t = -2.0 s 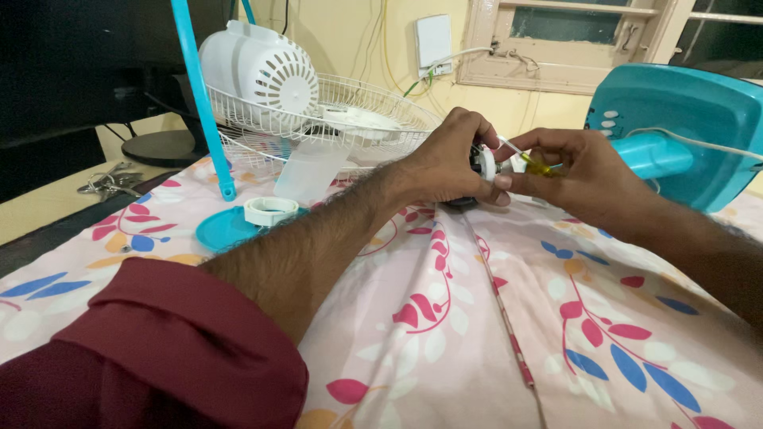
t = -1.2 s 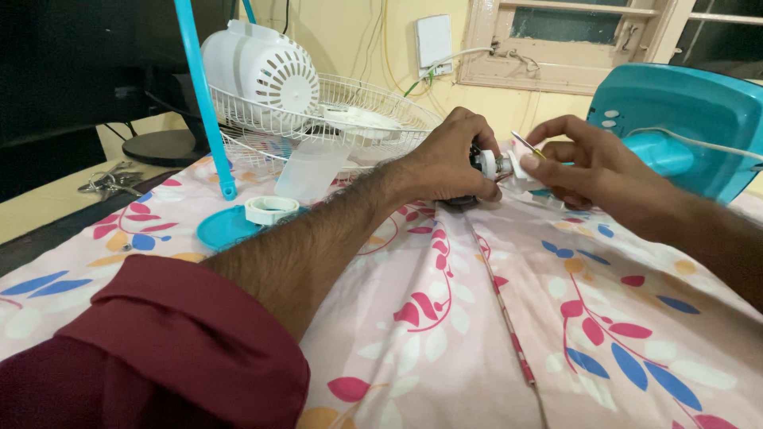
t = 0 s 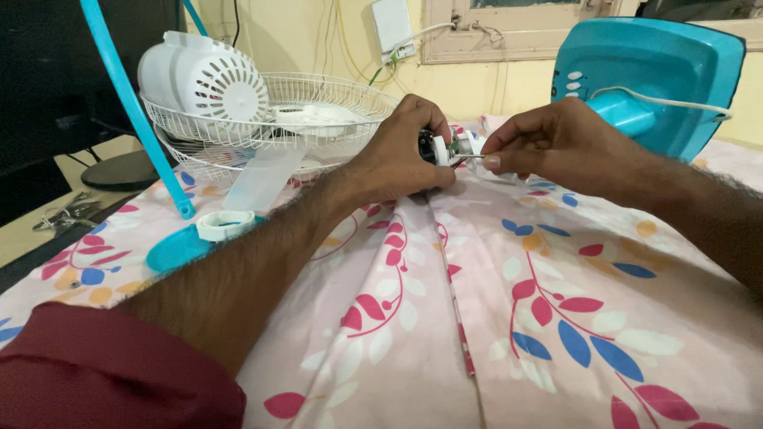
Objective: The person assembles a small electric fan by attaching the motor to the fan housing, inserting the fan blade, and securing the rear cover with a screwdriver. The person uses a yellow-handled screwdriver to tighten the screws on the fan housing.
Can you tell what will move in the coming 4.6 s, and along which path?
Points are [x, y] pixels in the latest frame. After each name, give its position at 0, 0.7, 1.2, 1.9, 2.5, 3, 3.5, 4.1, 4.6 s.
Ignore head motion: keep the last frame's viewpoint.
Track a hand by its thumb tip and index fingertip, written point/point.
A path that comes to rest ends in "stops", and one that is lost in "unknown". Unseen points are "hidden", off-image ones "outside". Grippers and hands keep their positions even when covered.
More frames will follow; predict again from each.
teal fan stand with exposed motor: [614, 113] [615, 116] [611, 120] [608, 118] [549, 142] [554, 140] [566, 123] [581, 89] [570, 85]
yellow-handled screwdriver: [477, 156] [479, 157] [474, 158] [472, 156] [611, 170] [597, 155] [609, 153] [616, 125] [597, 142]
left hand: [449, 182]/[441, 143] [453, 190]/[443, 147] [456, 190]/[445, 144] [458, 193]/[442, 145] [431, 113]/[390, 145] [423, 123]/[408, 162] [419, 100]/[412, 149] [454, 139]/[439, 138] [439, 149]/[427, 72]
right hand: [493, 166]/[487, 158] [486, 161]/[487, 168] [488, 160]/[482, 160] [479, 155]/[478, 179] [553, 111]/[591, 126] [554, 111]/[569, 141] [596, 81]/[602, 109] [632, 39]/[595, 66] [600, 53]/[594, 84]

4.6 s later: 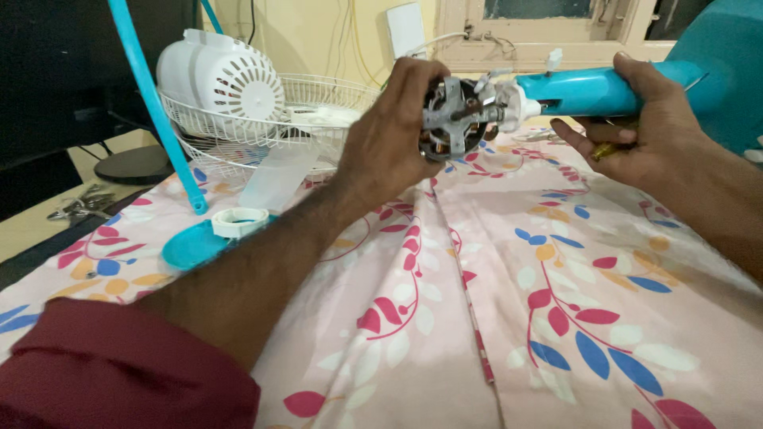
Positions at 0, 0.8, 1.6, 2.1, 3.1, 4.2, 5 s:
teal fan stand with exposed motor: [584, 92] [562, 126] [568, 99] [592, 87] [548, 96] [554, 111] [559, 118]
yellow-handled screwdriver: [608, 149] [589, 164] [648, 74] [611, 127] [567, 130] [587, 173] [630, 214]
white power cord: [697, 79] [697, 79] [697, 79] [697, 79] [697, 79] [697, 79] [541, 134]
left hand: [451, 152]/[443, 75] [439, 209]/[430, 110] [442, 198]/[429, 127] [465, 210]/[420, 156] [429, 93]/[446, 125] [422, 119]/[438, 159] [419, 112]/[439, 152]
right hand: [614, 61]/[607, 92] [565, 102]/[561, 138] [596, 66]/[622, 90] [623, 48]/[626, 72] [571, 65]/[562, 94] [540, 187]/[580, 201] [508, 89]/[513, 76]

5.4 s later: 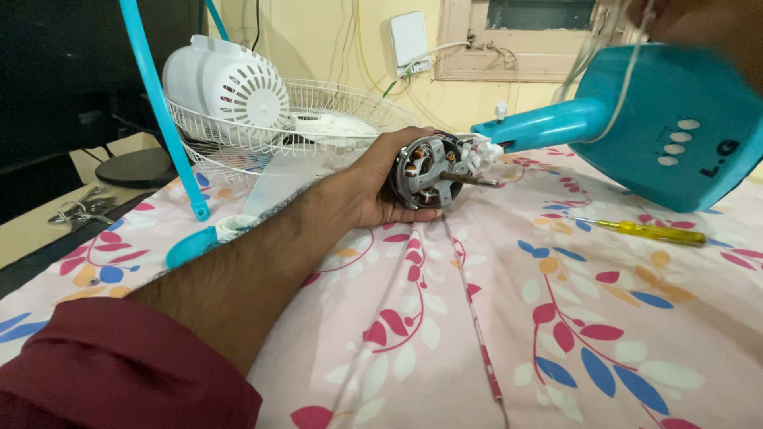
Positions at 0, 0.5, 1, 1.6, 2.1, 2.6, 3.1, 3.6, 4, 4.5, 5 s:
teal fan stand with exposed motor: [560, 123] [563, 123] [560, 127] [558, 127] [561, 126] [567, 114] [539, 129] [557, 145] [563, 140] [530, 144] [524, 143]
white power cord: [620, 77] [634, 79] [584, 217] [672, 171] [513, 200] [500, 167] [513, 173] stops
left hand: [428, 129]/[444, 166] [429, 130]/[444, 167] [421, 126]/[441, 159] [413, 125]/[433, 163] [409, 125]/[432, 158] [410, 121]/[434, 152] [418, 130]/[439, 161] [422, 130]/[444, 166] [419, 129]/[440, 167] [423, 128]/[443, 174] [422, 130]/[443, 175]
right hand: [521, 72]/[505, 74] [519, 150]/[512, 134] [604, 199]/[597, 178] [509, 202]/[484, 175] [542, 218]/[553, 211] [511, 182]/[505, 155] [528, 168]/[521, 163] [490, 118]/[503, 118] [524, 121]/[500, 101] [513, 119]/[520, 111] [510, 118]/[513, 93]

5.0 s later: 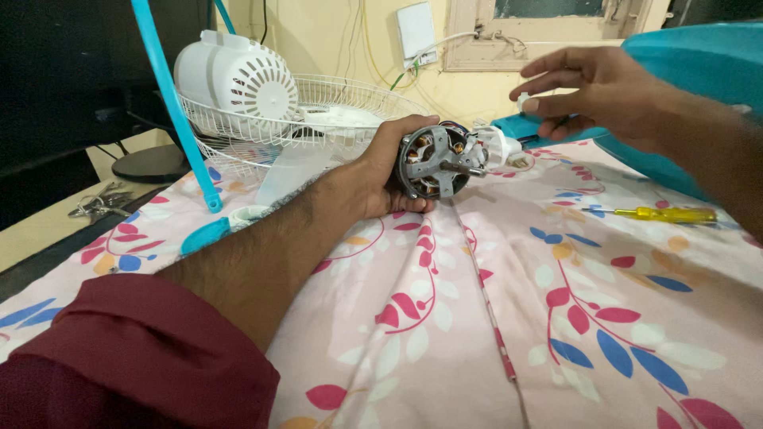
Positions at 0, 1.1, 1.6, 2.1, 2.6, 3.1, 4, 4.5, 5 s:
teal fan stand with exposed motor: [536, 129] [537, 131] [643, 98] [599, 123] [644, 91] [565, 125] [580, 101] [563, 110] [581, 97]
left hand: [433, 115]/[454, 162] [437, 116]/[456, 162] [436, 112]/[459, 155] [436, 112]/[458, 158] [437, 112]/[463, 155] [440, 111]/[465, 155] [449, 119]/[450, 175] [444, 125]/[438, 182] [446, 122]/[456, 166]
right hand: [523, 103]/[526, 78] [533, 103]/[517, 93] [521, 104]/[551, 121] [544, 97]/[525, 76] [524, 94]/[523, 74] [519, 106]/[543, 104] [552, 114]/[534, 83] [522, 118]/[560, 92] [529, 107]/[542, 66]

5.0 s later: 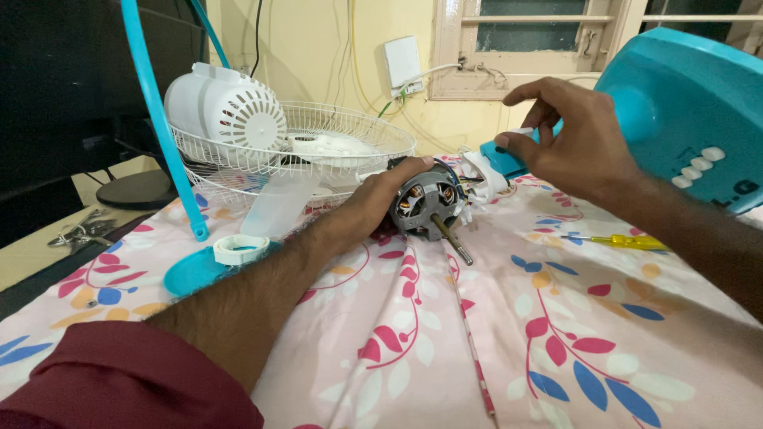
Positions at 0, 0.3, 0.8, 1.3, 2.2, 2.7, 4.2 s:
teal fan stand with exposed motor: [548, 137] [620, 122] [554, 138] [556, 141] [554, 161] [569, 153] [550, 155]
left hand: [424, 160]/[436, 199] [424, 162]/[434, 208] [421, 157]/[443, 185] [444, 147]/[471, 190] [454, 148]/[474, 186] [450, 153]/[470, 188] [447, 157]/[461, 194]
right hand: [502, 145]/[512, 108] [498, 138]/[511, 109] [573, 106]/[593, 126] [574, 114]/[564, 139] [526, 145]/[513, 135] [525, 145]/[507, 145] [541, 133]/[528, 155]

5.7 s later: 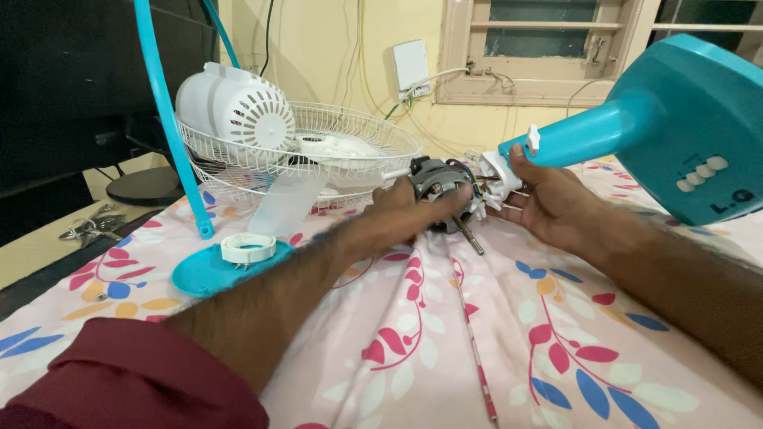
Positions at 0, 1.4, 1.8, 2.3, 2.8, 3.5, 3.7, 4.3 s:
teal fan stand with exposed motor: [578, 136] [578, 132] [585, 134] [589, 132] [599, 129] [587, 147] [585, 147] [580, 148]
left hand: [463, 200]/[452, 194] [432, 224]/[412, 170] [435, 229]/[414, 173] [441, 219]/[416, 170] [457, 221]/[430, 176] [447, 211]/[425, 169] [420, 168]/[412, 149] [313, 125]/[240, 71]
right hand: [514, 149]/[502, 158] [496, 151]/[491, 154] [498, 153]/[496, 154] [519, 146]/[512, 114] [522, 159]/[538, 128] [480, 165]/[481, 168] [479, 169]/[480, 171] [471, 175]/[475, 173]

